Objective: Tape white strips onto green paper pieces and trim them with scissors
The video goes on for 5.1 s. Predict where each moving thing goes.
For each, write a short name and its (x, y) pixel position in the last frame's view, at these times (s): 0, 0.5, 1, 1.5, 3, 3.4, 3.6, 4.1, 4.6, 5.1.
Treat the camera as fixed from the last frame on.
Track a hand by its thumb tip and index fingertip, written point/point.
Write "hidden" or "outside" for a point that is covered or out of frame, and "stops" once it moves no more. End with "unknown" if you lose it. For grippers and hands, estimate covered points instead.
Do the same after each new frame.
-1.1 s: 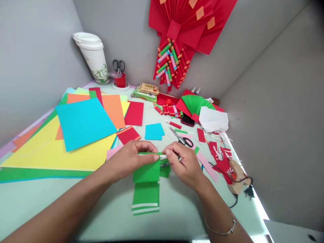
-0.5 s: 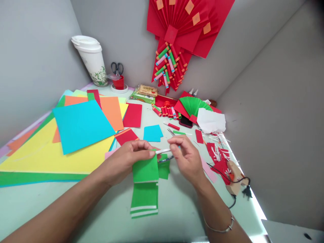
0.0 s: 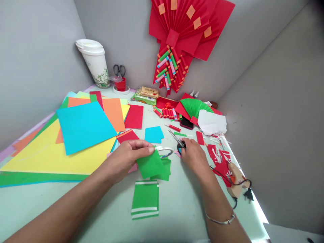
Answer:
black-handled scissors: (179, 143) (174, 144) (162, 158) (159, 159) (158, 159) (160, 160) (160, 160) (176, 145) (175, 144) (178, 143)
thin white tape roll: (164, 152) (157, 144) (150, 136) (152, 137) (152, 136) (153, 136) (152, 136) (148, 131) (155, 140) (162, 160)
green paper square: (150, 165) (141, 156) (138, 150) (140, 151) (139, 152) (140, 153) (140, 153) (137, 149) (141, 157) (146, 165)
left hand: (158, 149)/(154, 151) (150, 140)/(146, 144) (142, 134)/(140, 135) (145, 135)/(143, 139) (146, 135)/(142, 138) (146, 136)/(144, 138) (146, 135)/(143, 138) (142, 132)/(140, 133) (150, 141)/(146, 144) (156, 149)/(153, 152)
right hand: (184, 149)/(180, 140) (175, 150)/(172, 136) (164, 167)/(153, 153) (162, 167)/(150, 152) (157, 166)/(148, 153) (159, 168)/(151, 154) (161, 170)/(154, 153) (174, 150)/(171, 139) (176, 147)/(173, 137) (163, 157)/(160, 156)

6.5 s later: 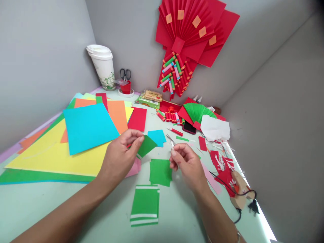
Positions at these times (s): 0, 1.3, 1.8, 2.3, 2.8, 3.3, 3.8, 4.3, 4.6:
thin white tape roll: (175, 154) (162, 157) (164, 158) (160, 158) (165, 160) (169, 160) (170, 161) (174, 163) (176, 164)
green paper square: (145, 146) (152, 157) (152, 157) (148, 155) (145, 148) (148, 151) (150, 151) (151, 152) (153, 153)
left hand: (146, 138)/(145, 139) (162, 153)/(163, 154) (163, 155)/(165, 153) (158, 151)/(159, 152) (150, 142)/(147, 144) (152, 141)/(150, 144) (152, 140)/(150, 144) (151, 141)/(150, 144) (155, 143)/(151, 145)
right hand: (170, 152)/(171, 152) (162, 155)/(163, 157) (163, 154)/(163, 157) (162, 155)/(158, 154) (161, 159)/(161, 149) (163, 158)/(161, 146) (164, 157)/(160, 149) (165, 157)/(160, 153) (166, 157)/(163, 157)

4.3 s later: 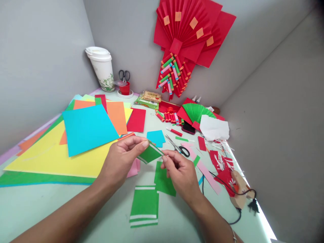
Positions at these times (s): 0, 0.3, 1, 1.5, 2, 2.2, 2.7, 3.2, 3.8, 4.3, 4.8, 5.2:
black-handled scissors: (179, 148) (179, 148) (179, 148) (179, 148) (179, 148) (179, 148) (178, 149) (174, 149) (159, 167) (159, 165) stops
thin white tape roll: (173, 163) (175, 164) (175, 166) (170, 168) (162, 158) (164, 161) (162, 159) (158, 154) (151, 141) (154, 146) stops
green paper square: (150, 153) (152, 153) (152, 160) (146, 171) (145, 171) (146, 171) (146, 166) (145, 161) (138, 153) (142, 156) stops
left hand: (150, 142)/(149, 145) (153, 144)/(150, 146) (154, 148)/(154, 146) (156, 165)/(154, 166) (156, 161)/(154, 167) (157, 162)/(154, 167) (155, 153)/(155, 154) (152, 146)/(149, 150) (143, 137)/(141, 139) (147, 141)/(144, 144) stops
right hand: (164, 157)/(159, 154) (165, 157)/(162, 157) (165, 161)/(163, 164) (163, 168)/(156, 163) (164, 165)/(157, 152) (164, 163)/(158, 151) (181, 155)/(179, 148) (176, 152)/(175, 141) (160, 176)/(153, 163) (159, 173)/(152, 160) (159, 172)/(151, 160) (166, 170)/(154, 161)

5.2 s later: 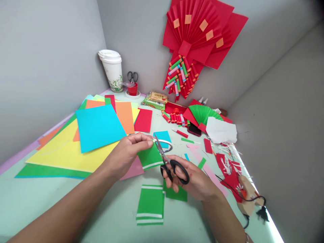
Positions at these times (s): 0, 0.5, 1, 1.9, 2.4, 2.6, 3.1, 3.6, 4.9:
black-handled scissors: (168, 163) (187, 145) (185, 149) stops
thin white tape roll: (164, 146) (163, 144) (173, 161) (185, 150) stops
green paper square: (150, 156) (150, 153) (158, 166) (154, 196) (154, 196) (157, 205) (157, 212) (157, 212) (156, 191)
green paper square: (176, 190) (176, 190) (176, 190) (176, 190) (179, 186) (183, 203) (184, 211) (185, 211) (180, 185)
green paper square: (178, 173) (178, 173) (178, 173) (178, 173) (178, 173) (178, 173) (178, 173) (178, 173) (174, 162)
left hand: (156, 141)/(153, 144) (155, 139)/(152, 141) (167, 153)/(162, 155) (172, 182)/(167, 173) (170, 186)/(169, 176) (172, 179)/(169, 175) (177, 211)/(179, 184) (178, 206)/(178, 195) (171, 174)/(167, 169)
right hand: (175, 170)/(162, 161) (187, 150)/(186, 142) (181, 153)/(174, 149) (189, 146)/(186, 144) stops

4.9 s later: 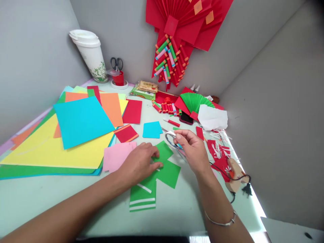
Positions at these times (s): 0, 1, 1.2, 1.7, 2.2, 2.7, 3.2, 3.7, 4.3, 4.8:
thin white tape roll: (173, 139) (173, 140) (173, 140) (172, 138) (160, 138) (159, 143) (161, 161) (168, 157) (161, 156) (162, 155)
green paper square: (147, 181) (147, 192) stops
green paper square: (169, 173) (169, 174) (168, 172) (169, 157) (152, 149) (150, 152) (144, 148) (144, 141) (143, 142) (142, 145)
green paper square: (163, 152) (157, 157) stops
left hand: (162, 163)/(158, 160) (166, 182)/(165, 165) (166, 181)/(163, 168) (167, 159)/(164, 155) (157, 142)/(154, 139) (156, 148)/(152, 148) (151, 142)/(147, 145) (151, 140)/(148, 140) (145, 133)/(146, 135) (146, 135)/(149, 136)
right hand: (176, 135)/(174, 133) (175, 135)/(172, 134) (175, 135)/(173, 134) (179, 133)/(174, 132) (164, 146)/(160, 141) (160, 151)/(156, 145) (164, 151)/(156, 154) (163, 147)/(162, 153) (160, 150)/(157, 157) (158, 153)/(155, 159)

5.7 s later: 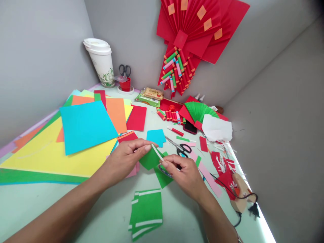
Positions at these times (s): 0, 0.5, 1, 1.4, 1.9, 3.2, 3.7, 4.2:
thin white tape roll: (167, 169) (166, 169) (166, 169) (165, 168) (164, 166) (173, 168) stops
green paper square: (150, 157) (150, 157) (150, 157) (149, 157) (148, 156) (150, 156) (148, 160) (149, 165)
left hand: (154, 146)/(157, 145) (154, 146)/(157, 146) (154, 146)/(157, 147) (152, 144)/(156, 146) (149, 143)/(154, 145) (149, 142)/(152, 145) (156, 152)/(150, 153) unknown

